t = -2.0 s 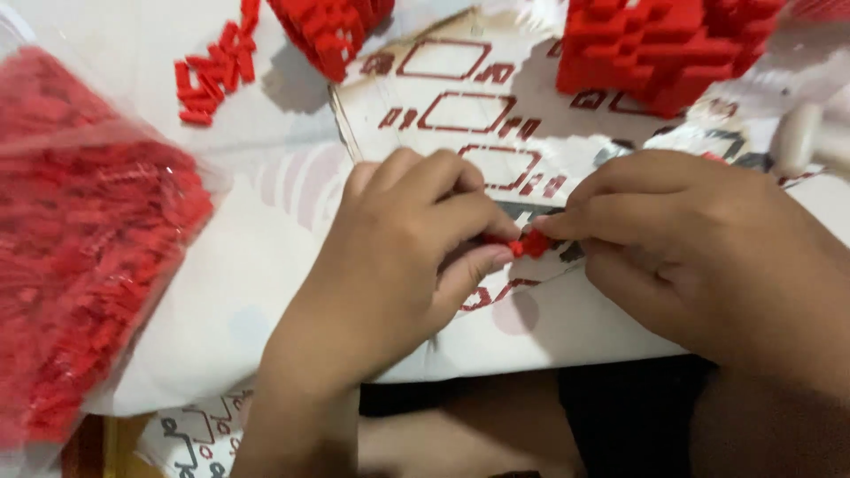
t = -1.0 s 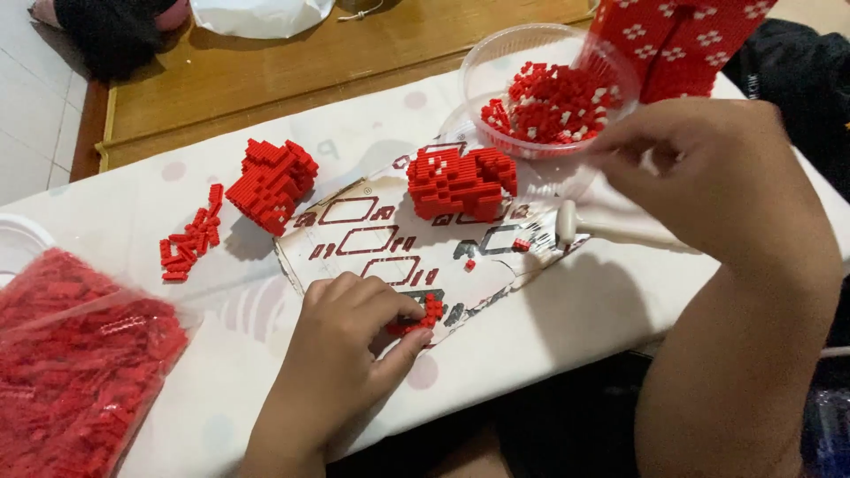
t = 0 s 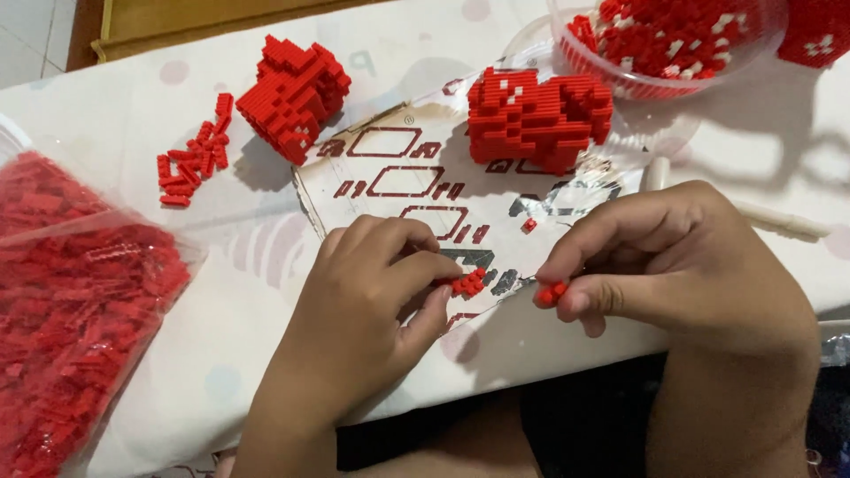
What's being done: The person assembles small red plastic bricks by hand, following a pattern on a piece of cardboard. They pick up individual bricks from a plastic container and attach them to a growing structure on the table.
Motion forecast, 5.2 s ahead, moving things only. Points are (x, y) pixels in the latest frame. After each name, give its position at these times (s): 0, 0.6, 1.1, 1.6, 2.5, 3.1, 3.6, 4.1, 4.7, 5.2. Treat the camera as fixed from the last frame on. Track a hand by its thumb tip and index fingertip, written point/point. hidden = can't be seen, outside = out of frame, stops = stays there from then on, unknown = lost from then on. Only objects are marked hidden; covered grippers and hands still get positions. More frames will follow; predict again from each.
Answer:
small red brick assembly: (467, 283) (451, 281) (447, 283) (448, 283) (456, 287) (464, 294) stops
short red brick: (551, 293) (498, 273) (500, 271) (500, 271) (490, 272) (477, 287) stops
left hand: (441, 289)/(457, 273) (415, 289)/(444, 266) (417, 281)/(439, 259) (425, 275)/(439, 263) (454, 288)/(443, 288) (462, 299)/(450, 297) stops
right hand: (565, 310)/(549, 280) (500, 276)/(503, 272) (499, 273)/(497, 256) (499, 268)/(492, 256) (491, 263)/(495, 266) (487, 279)/(487, 281) (488, 280)/(492, 290) (492, 278)/(495, 290) (505, 286)/(509, 302) (507, 284)/(496, 294)

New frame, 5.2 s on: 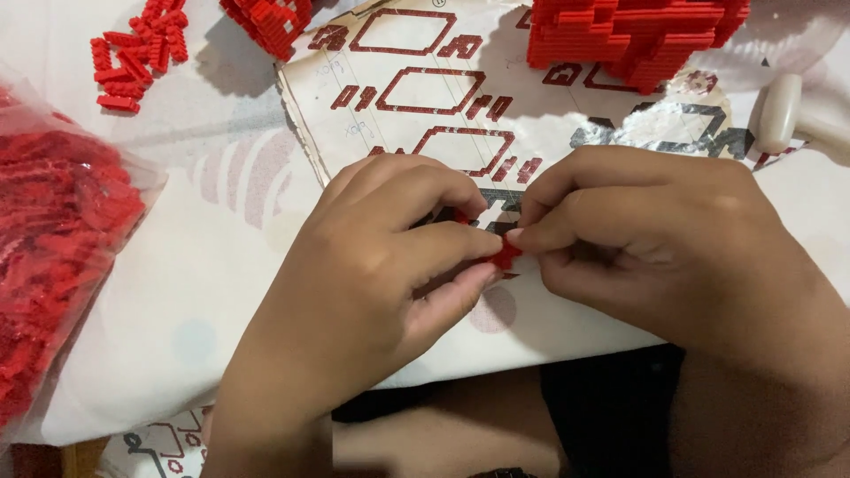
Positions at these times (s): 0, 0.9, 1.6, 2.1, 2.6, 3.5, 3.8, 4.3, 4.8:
small red brick assembly: (503, 255) (503, 256) (505, 257) (508, 252) (483, 214) stops
short red brick: (511, 247) (509, 248) (511, 246) (520, 240) (489, 197) stops
tiny red brick: hidden hidden (598, 163) (598, 163) (598, 163) (598, 163) (598, 163) (595, 163) (556, 183)
left hand: (493, 262)/(487, 257) (489, 264)/(485, 256) (492, 262)/(490, 254) (498, 266)/(484, 254) (476, 231)/(466, 219) (474, 229)/(468, 217) (474, 229)/(468, 213) (440, 225)/(468, 216) (440, 229)/(472, 216)
right hand: (552, 241)/(539, 253) (540, 249)/(539, 258) (569, 254)/(561, 279) (600, 169)/(598, 146) (596, 161)/(589, 141) (597, 169)/(599, 131) (596, 170)/(598, 132) (606, 163)/(593, 151) (555, 174)/(556, 173)

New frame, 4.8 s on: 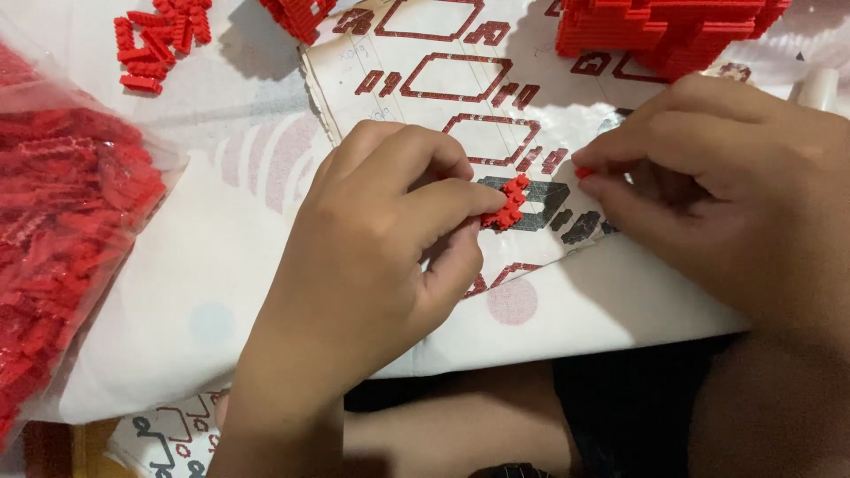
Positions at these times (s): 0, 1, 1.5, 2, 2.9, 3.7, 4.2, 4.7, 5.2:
small red brick assembly: (510, 204) (503, 187) (503, 186) (500, 188) (500, 192) (499, 192) (500, 192) (499, 191) (495, 203)
tiny red brick: (583, 173) (572, 189) (569, 191) (542, 233) (529, 231) (527, 235) (527, 235) hidden hidden
left hand: (465, 215)/(499, 202) (492, 223)/(510, 218) (504, 233)/(507, 221) (503, 236)/(507, 227) (502, 235)/(501, 226) (472, 223)/(516, 222) (477, 227)/(517, 222) (477, 239)/(518, 214) (272, 137)/(166, 55)
right hand: (580, 164)/(582, 163) (579, 183)/(577, 173) (575, 182)/(575, 167) (554, 229)/(549, 226) (573, 204)/(591, 230) (600, 232)/(545, 235) (566, 230)/(546, 240) (573, 235)/(563, 238) (573, 226)/(546, 191)

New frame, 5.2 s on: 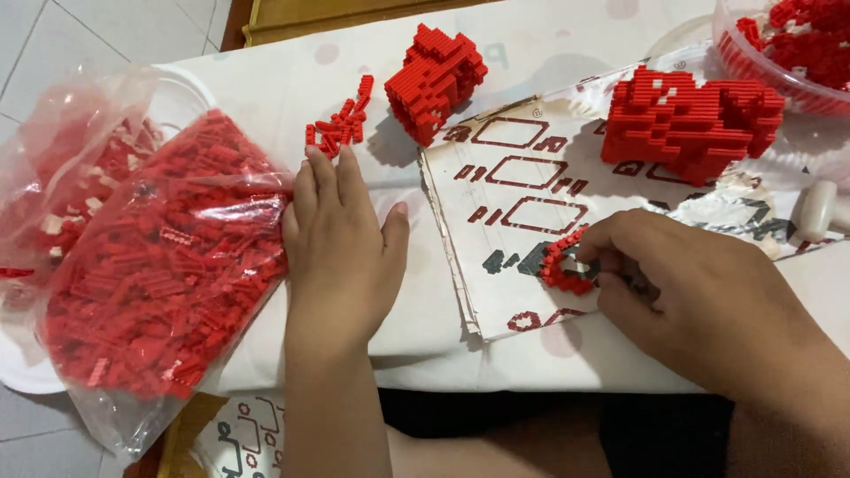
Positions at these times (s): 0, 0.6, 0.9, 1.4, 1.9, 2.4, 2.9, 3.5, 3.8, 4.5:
small red brick assembly: (552, 263) (551, 265) (553, 263) (574, 240) (574, 240) (574, 240) (556, 261) stops
long red brick: hidden hidden hidden (593, 274) (604, 288) (642, 249) (626, 253) (621, 259) (620, 257) (607, 261)
left hand: (397, 203)/(342, 150) (348, 211)/(375, 185) (504, 228)/(518, 212) (590, 283)/(574, 268) (579, 278)/(568, 266) (515, 236)/(531, 222) (520, 321)/(544, 275) (519, 313)/(541, 274) (515, 317)/(541, 275) (526, 288)/(568, 266)
right hand: (617, 287)/(595, 257) (611, 282)/(582, 265) (601, 284)/(587, 259) (574, 295)/(603, 265) (590, 318)/(606, 254) (639, 268)/(636, 227) (627, 273)/(628, 236) (637, 281)/(623, 237) (637, 275)/(621, 238) (618, 271)/(604, 239)

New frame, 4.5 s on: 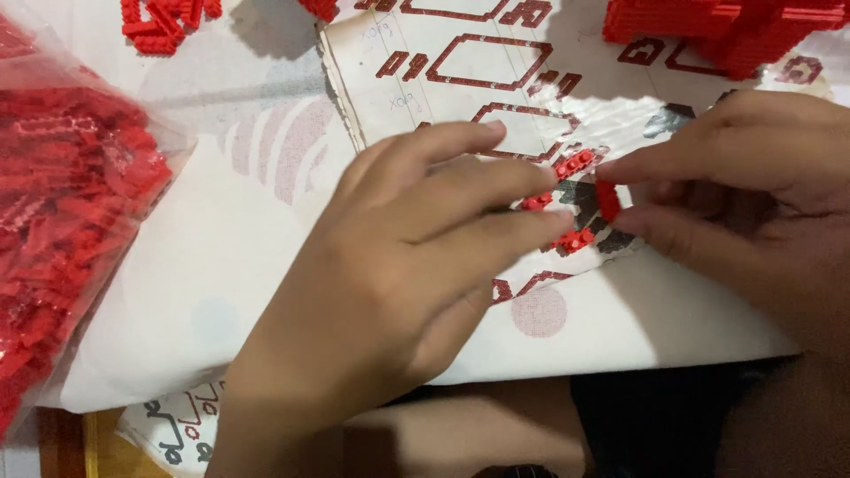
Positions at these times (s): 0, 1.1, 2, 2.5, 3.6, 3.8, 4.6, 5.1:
small red brick assembly: (539, 202) (527, 201) (513, 196) stops
long red brick: (607, 199) (605, 203) (581, 244) (563, 257) (562, 251) stops
left hand: (491, 251)/(558, 216) (483, 221)/(538, 199) (509, 245)/(525, 224) (506, 247)/(523, 231) (507, 248)/(526, 231) (504, 251)/(528, 231) (506, 245)/(528, 229) (509, 241)/(530, 229)
right hand: (615, 210)/(598, 164) (594, 222)/(606, 170) (592, 240)/(588, 231) (590, 272)/(578, 263) (595, 249)/(577, 253) (588, 238)/(584, 257) (613, 237)/(575, 251) (609, 233)/(577, 248)

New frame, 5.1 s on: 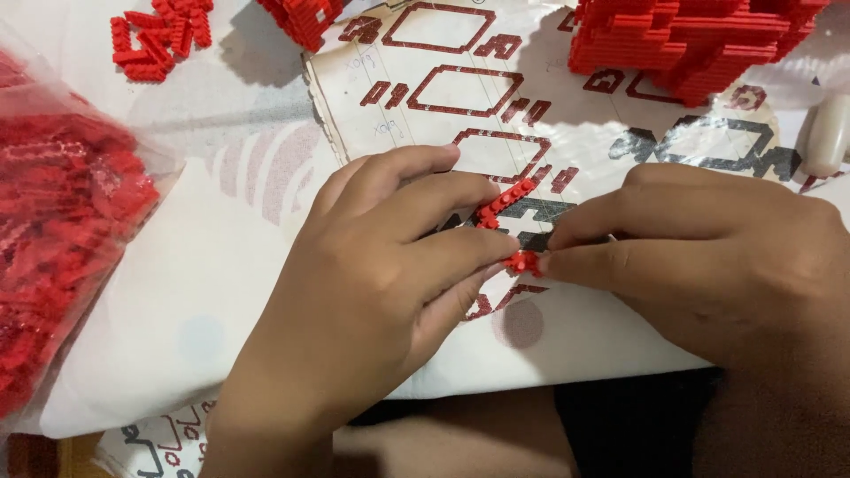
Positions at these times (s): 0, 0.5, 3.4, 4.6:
left hand: (487, 257)/(505, 246) (489, 259)/(508, 244) (514, 242)/(485, 252) (496, 249)/(504, 250)
right hand: (577, 248)/(549, 262) (589, 257)/(549, 265) (540, 265)/(530, 257) unknown

